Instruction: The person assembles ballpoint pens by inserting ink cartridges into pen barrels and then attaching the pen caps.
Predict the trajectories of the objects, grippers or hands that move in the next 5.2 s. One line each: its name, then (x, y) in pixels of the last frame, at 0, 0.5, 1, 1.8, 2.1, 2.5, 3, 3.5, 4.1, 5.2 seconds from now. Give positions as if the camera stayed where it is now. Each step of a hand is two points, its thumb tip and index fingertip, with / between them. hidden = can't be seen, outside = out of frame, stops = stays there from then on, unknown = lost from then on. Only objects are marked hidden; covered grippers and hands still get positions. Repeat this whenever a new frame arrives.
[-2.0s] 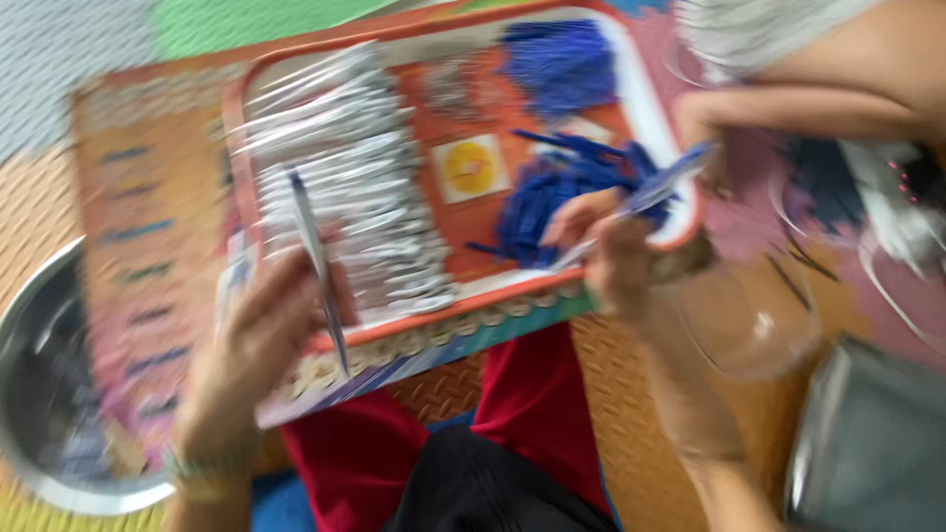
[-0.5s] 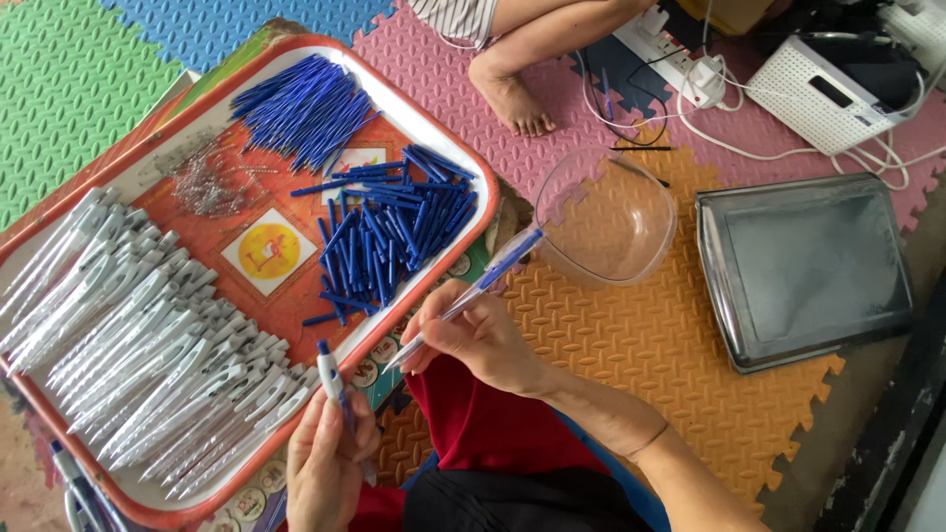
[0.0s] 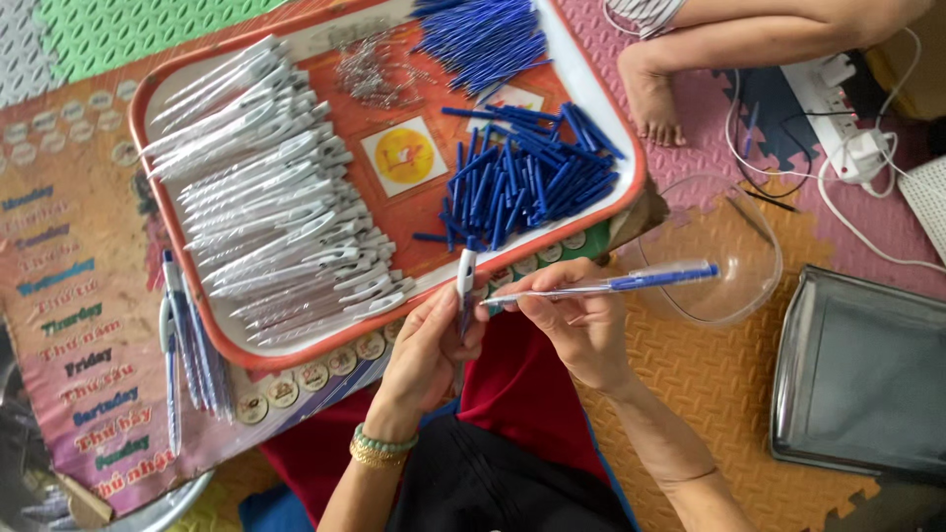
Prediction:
clear pen with blue top: (606, 285) (589, 298) (591, 302) (565, 369) (577, 269) (543, 258) (579, 204) (560, 144) (522, 254) (550, 229)
pen barrel with white clip: (463, 313) (467, 319) (470, 318) (460, 321) (465, 331) (465, 342) (472, 347) (469, 341) (450, 271) (429, 271)
blue plunger tube: hidden hidden hidden hidden hidden (498, 277) (504, 259) hidden hidden hidden
left hand: (450, 292)/(482, 272) (456, 290)/(487, 276) (463, 293)/(489, 275) (453, 293)/(472, 273) (462, 305)/(490, 284) (466, 320)/(490, 286) (474, 328)/(496, 293) (466, 309)/(486, 279) (447, 298)/(455, 286) (423, 279)/(425, 273)
right hand: (522, 298)/(541, 291) (500, 299)/(521, 296) (501, 300)/(522, 298) (507, 360)/(513, 363) (522, 253)/(500, 246) (484, 272)/(472, 277) (519, 206)/(500, 212) (543, 151)/(553, 154) (488, 248)/(459, 266) (495, 248)/(489, 244)

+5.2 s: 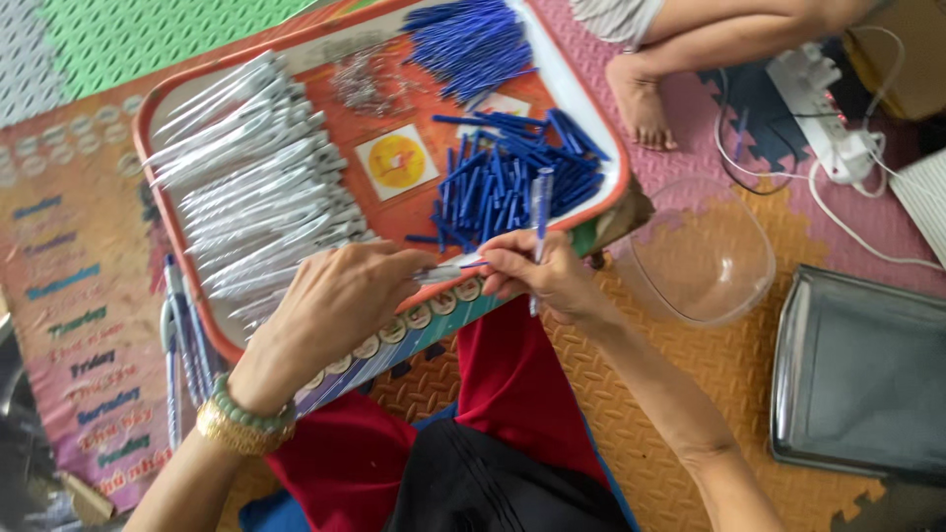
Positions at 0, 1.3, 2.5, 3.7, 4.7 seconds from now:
clear pen with blue top: (540, 236) (554, 174) (492, 94) (574, 326) (542, 342)
pen barrel with white clip: (421, 278) (419, 236) (455, 130) (211, 109) hidden
thin blue ink cartridge: (473, 266) (478, 229) hidden hidden hidden
left hand: (415, 286)/(418, 280) (443, 250)/(441, 232) (449, 128)/(455, 130) (227, 106)/(221, 102) (141, 222)/(104, 194)
right hand: (487, 256)/(481, 251) (497, 217)/(495, 211) (524, 89)/(494, 79) (543, 313)/(517, 304) (522, 349)/(506, 346)

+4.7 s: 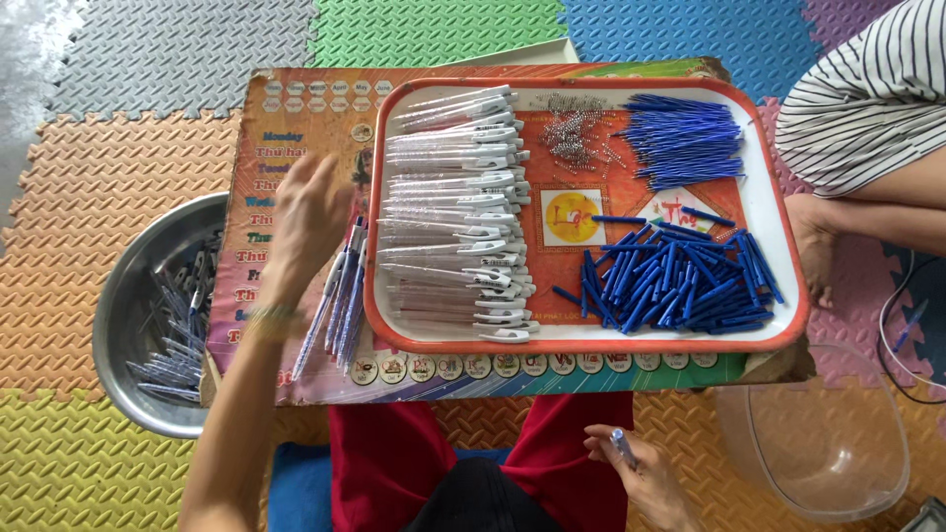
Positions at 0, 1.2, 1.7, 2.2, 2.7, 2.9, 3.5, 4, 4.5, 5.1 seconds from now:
clear pen with blue top: (624, 448) (638, 463) (682, 441) (664, 438) (653, 449) (651, 453) (654, 463) (596, 501) (656, 361) (690, 297)
pen barrel with white clip: (318, 315) (301, 324) (504, 398) (522, 402) (525, 404) (528, 405) (529, 403) (531, 402) (539, 428) (532, 449)
blue plunger tube: hidden hidden hidden hidden hidden hidden hidden hidden (583, 369) (609, 365)
left hand: (348, 187)/(332, 154) (302, 307)/(317, 282) (502, 367)/(535, 353) (516, 368)/(547, 363) (523, 373)/(553, 372) (526, 375)/(554, 369) (533, 379)/(556, 369) (533, 376)/(554, 366) (550, 395)/(578, 372) (549, 412)/(580, 375)
right hand: (601, 444)/(584, 431) (610, 448)/(581, 443) (603, 418)/(611, 409) (580, 407)/(584, 403) (561, 409)/(573, 407) (564, 410)/(574, 409) (566, 410)/(577, 413) (539, 419)/(544, 417) (600, 375)/(582, 351) (644, 322)/(641, 320)

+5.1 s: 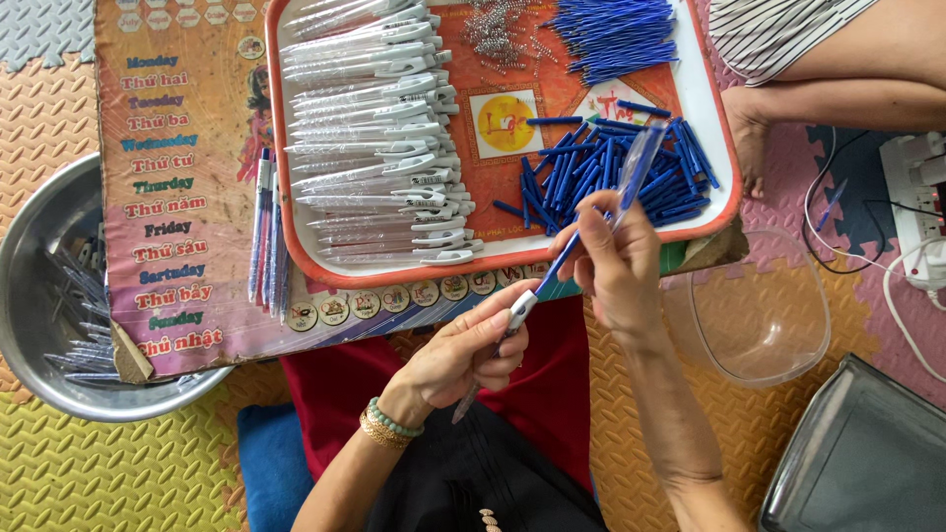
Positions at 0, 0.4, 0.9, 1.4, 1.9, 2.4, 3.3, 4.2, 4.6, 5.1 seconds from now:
clear pen with blue top: (633, 177) (650, 162) (622, 151) (587, 186) (692, 144) (755, 42) (633, 75) (524, 153) (573, 47) (516, 34)
pen barrel with white clip: (492, 356) (488, 347) (468, 342) (478, 335) (480, 335) (470, 349) (413, 262) (356, 73) hidden hidden
blue plunger tube: (559, 262) (574, 237) (583, 202) hidden hidden hidden hidden hidden hidden hidden
thin blue ink cartridge: hidden (541, 277) (527, 256) (535, 259) (584, 233) (665, 90) hidden hidden hidden hidden
left hand: (505, 318)/(532, 278) (503, 304)/(529, 276) (485, 296)/(509, 270) (500, 287)/(521, 260) (505, 293)/(533, 271) (492, 307)/(523, 288) (435, 234)/(453, 211) (430, 133)/(441, 149) (385, 106)/(398, 80) (380, 96)/(389, 70)
right hand: (589, 211)/(586, 211) (611, 191)/(608, 197) (585, 178)/(600, 186) (551, 224)/(544, 220) (639, 173)/(631, 183) (706, 61)/(705, 78) (636, 104)/(630, 98) (487, 153)/(476, 151) (540, 91)/(530, 89) (518, 71)/(516, 68)

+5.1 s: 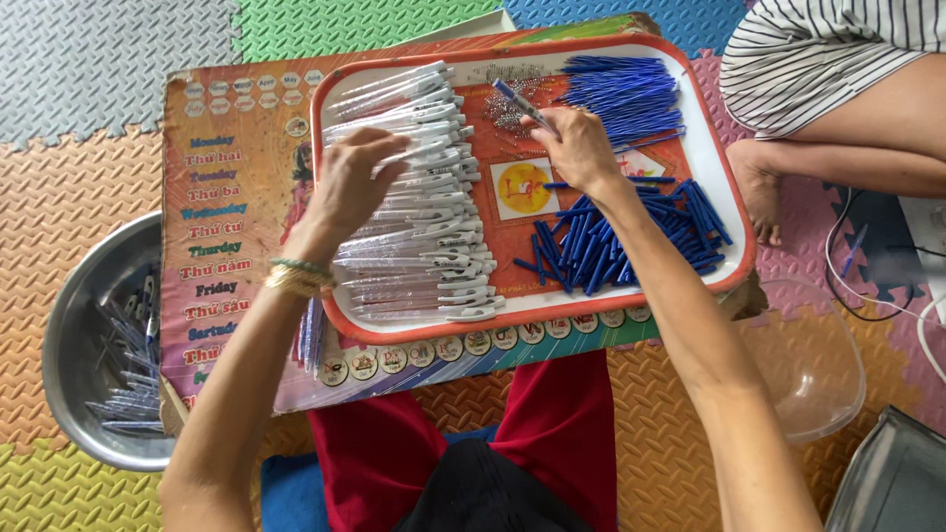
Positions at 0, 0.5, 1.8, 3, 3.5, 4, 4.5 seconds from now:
clear pen with blue top: (528, 108) (518, 140) (645, 369) (648, 378) (617, 411) (598, 442) (597, 439)
pen barrel with white clip: (310, 283) (306, 281) (507, 365) (526, 365) (532, 357) (529, 352) (529, 362)
left hand: (405, 165)/(413, 144) (312, 246)/(298, 230) (505, 313)/(537, 313) (516, 322)/(543, 328) (514, 322)/(540, 319) (489, 328)/(512, 319) (489, 331)/(510, 322)
right hand: (530, 139)/(529, 137) (533, 160)/(533, 160) (538, 343)/(557, 341) (549, 348)/(566, 351) (538, 361)/(544, 358) (543, 393)/(558, 372) (547, 395)/(565, 371)

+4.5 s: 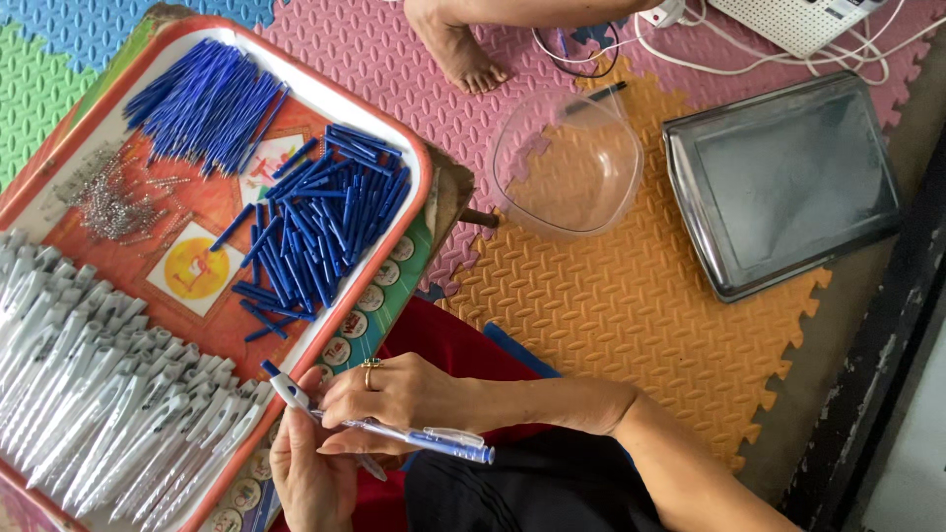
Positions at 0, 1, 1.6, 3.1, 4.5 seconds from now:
clear pen with blue top: (406, 436) (308, 394) (281, 385) (311, 123) (323, 319)
pen barrel with white clip: (322, 418) (337, 483) (338, 492) (342, 484) (270, 409)
blue plunger tube: hidden hidden (311, 437) (334, 213) hidden
left hand: (290, 411)/(313, 378) (315, 467)/(328, 425) (320, 481)/(333, 427) (319, 455)/(329, 400) (267, 438)/(280, 416)
right hand: (328, 454)/(328, 418) (306, 443)/(291, 436) (283, 429)/(258, 387) (301, 184)/(323, 191) (315, 371)/(300, 373)

